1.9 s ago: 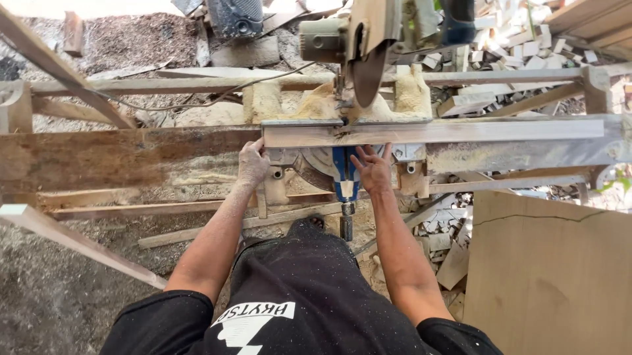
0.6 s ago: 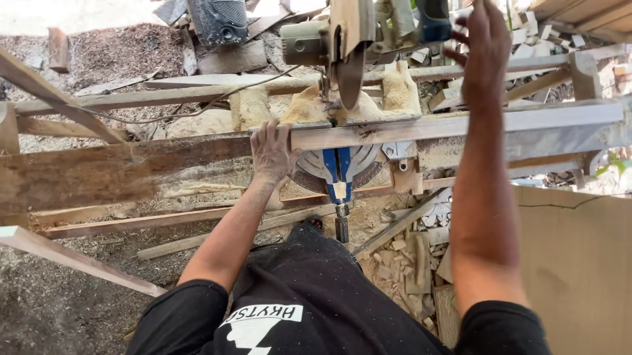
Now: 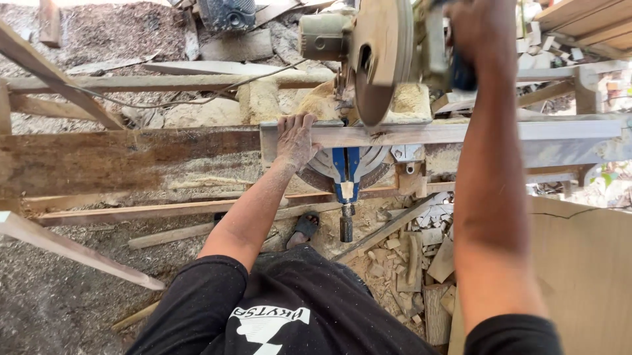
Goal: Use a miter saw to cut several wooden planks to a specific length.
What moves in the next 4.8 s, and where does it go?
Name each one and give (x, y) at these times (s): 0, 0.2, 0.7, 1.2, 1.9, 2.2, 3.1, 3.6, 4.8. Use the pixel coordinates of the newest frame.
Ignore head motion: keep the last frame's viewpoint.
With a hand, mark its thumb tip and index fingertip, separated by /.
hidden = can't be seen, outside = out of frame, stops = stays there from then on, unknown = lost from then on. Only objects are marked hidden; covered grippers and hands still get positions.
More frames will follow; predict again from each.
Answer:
pale wooden plank with dark knot: (449, 132) (489, 132) (485, 131) (487, 131) (497, 129) (500, 128) (510, 135) (510, 135) (494, 133)
miter saw head with blade and handle: (383, 79) (382, 94) (373, 114) (373, 116) (371, 117) (370, 118) (370, 114) (383, 23) (374, 29)
left hand: (320, 147)/(315, 117) (320, 146)/(316, 117) (323, 145)/(318, 114) (323, 144)/(317, 113) (324, 145)/(317, 113) (323, 144)/(317, 113) (318, 146)/(303, 109) (316, 154)/(292, 130) (294, 228)/(278, 205)

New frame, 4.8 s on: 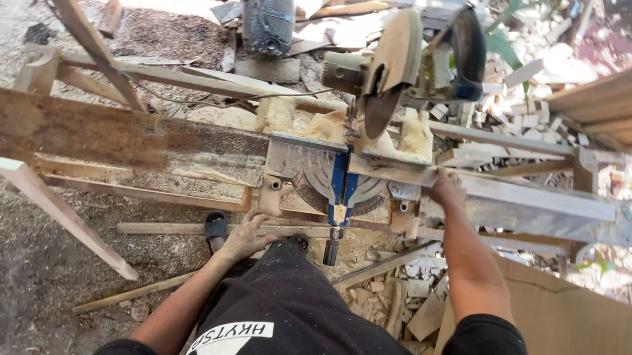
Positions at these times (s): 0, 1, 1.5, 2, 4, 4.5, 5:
pale wooden plank with dark knot: (484, 188) outside outside outside (43, 231) stops
left hand: (278, 240)/(268, 215) outside outside outside outside outside outside
right hand: (429, 186)/(442, 169) (45, 268)/(66, 220) (89, 234)/(97, 197) (179, 212)/(191, 196) unknown

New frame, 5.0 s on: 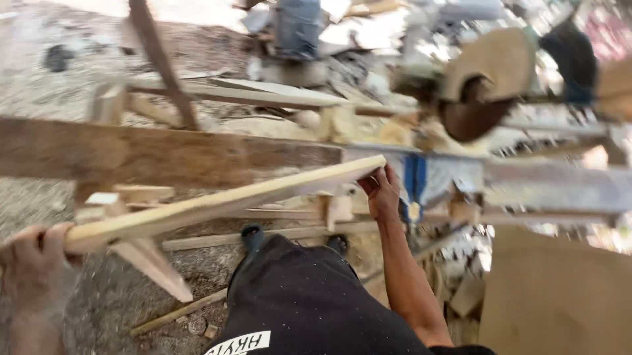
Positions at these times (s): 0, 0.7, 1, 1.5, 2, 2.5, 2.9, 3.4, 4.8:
pale wooden plank with small knot: (183, 212) (285, 138) (295, 137) (289, 154) (271, 149) (324, 147) (323, 145) (324, 146) (339, 142)
miter saw head with blade and handle: (489, 74) (489, 74) (489, 74) (482, 76) (474, 77) (452, 146) (446, 152) stops
left hand: (73, 245)/(63, 241) (193, 162)/(203, 138) (245, 168)/(245, 138) (353, 174)/(338, 143) (348, 172)/(332, 145) (354, 173)/(341, 140) stops
right hand: (381, 169)/(380, 157) (412, 173)/(418, 168) (422, 175)/(429, 168) unknown

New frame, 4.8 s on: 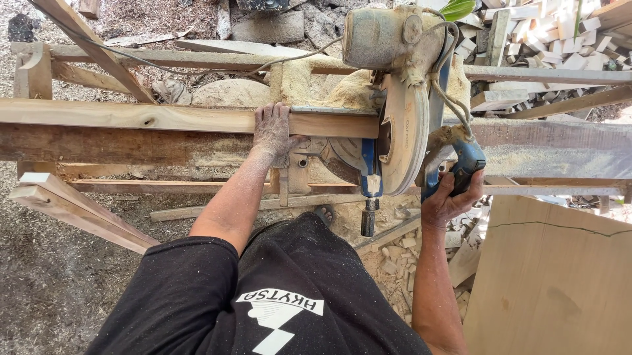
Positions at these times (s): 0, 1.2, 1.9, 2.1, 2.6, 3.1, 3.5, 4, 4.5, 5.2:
pale wooden plank with small knot: (178, 118) (175, 153) (183, 152) (237, 145) (357, 149) (407, 141) (474, 140) (508, 140) (521, 141) (535, 139)
miter saw head with blade and handle: (407, 116) (436, 32) (439, 20) (439, 20) (439, 20) (439, 20) (439, 20) (439, 20) (439, 20) (427, 72)
left hand: (305, 142)/(288, 106) (291, 181)/(281, 143) (229, 159)/(232, 134) (285, 147)/(282, 133) (171, 139)/(127, 128) (235, 136)/(233, 124) (302, 144)/(307, 132) (337, 148)/(346, 136) (346, 141)/(342, 118) (347, 138)/(346, 125)
right hand: (452, 175)/(480, 170) (542, 30)/outside (415, 164)/(421, 166) (504, 144)/(525, 145) (359, 181)/(359, 167) (375, 160)/(388, 139) (427, 153)/(433, 137) (459, 153)/(471, 143) outside (507, 86)/(537, 47)

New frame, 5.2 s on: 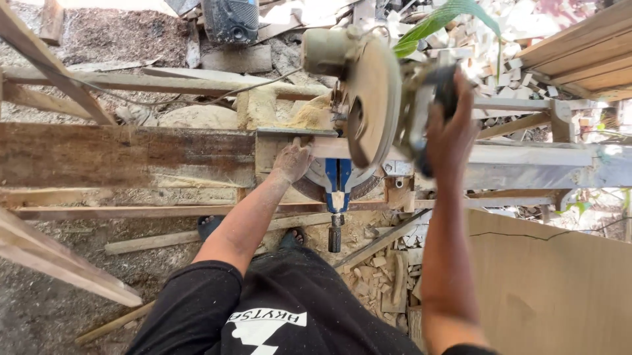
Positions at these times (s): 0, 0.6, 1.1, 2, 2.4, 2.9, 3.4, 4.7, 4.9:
pale wooden plank with small knot: (472, 153) (470, 149) (471, 150) (465, 148) (468, 149) (481, 154) (481, 154) (372, 190) (248, 238)
miter saw head with blade and handle: (375, 94) (364, 128) (360, 129) (357, 131) (354, 134) (363, 108) (378, 51) stops
short wooden offcut block: hidden hidden hidden hidden hidden (323, 151) (330, 192) hidden hidden
left hand: (312, 157)/(310, 144) (308, 158)/(311, 144) (310, 159)/(311, 143) (306, 159)/(308, 144) (305, 160)/(306, 147) (309, 164)/(304, 153) (320, 208)/(315, 191) (219, 255)/(212, 234) (109, 247)/(143, 193)
right hand: (441, 105)/(460, 74) (410, 177)/(433, 167) (405, 180)/(429, 171) (401, 185)/(422, 180) (395, 193)/(414, 190) (433, 133)/(459, 109) (405, 147)/(397, 143) (373, 201)/(373, 173) (280, 251)/(278, 209)

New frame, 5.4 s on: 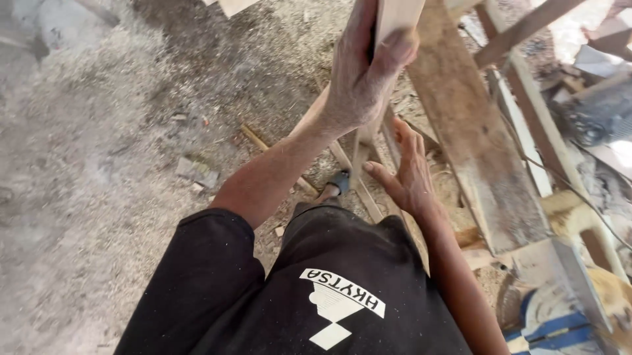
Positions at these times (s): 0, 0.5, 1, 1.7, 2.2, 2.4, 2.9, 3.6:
pale wooden plank with small knot: (387, 64) (321, 102) (342, 102) stops
pale wooden plank with orange patch: (239, 5) (239, 5) (239, 5) (239, 5) outside outside outside (287, 8)
left hand: (402, 47)/outside (350, 100)/(335, 76) (342, 51)/(325, 34) outside outside outside/(275, 8) (199, 2)/(208, 6) outside
right hand: (364, 167)/(398, 121) (403, 185)/(421, 177) (400, 206)/(404, 201) (415, 253)/(417, 260) (410, 243)/(408, 248) (404, 239)/(404, 243) (427, 173)/(429, 175) (487, 104)/(491, 119)

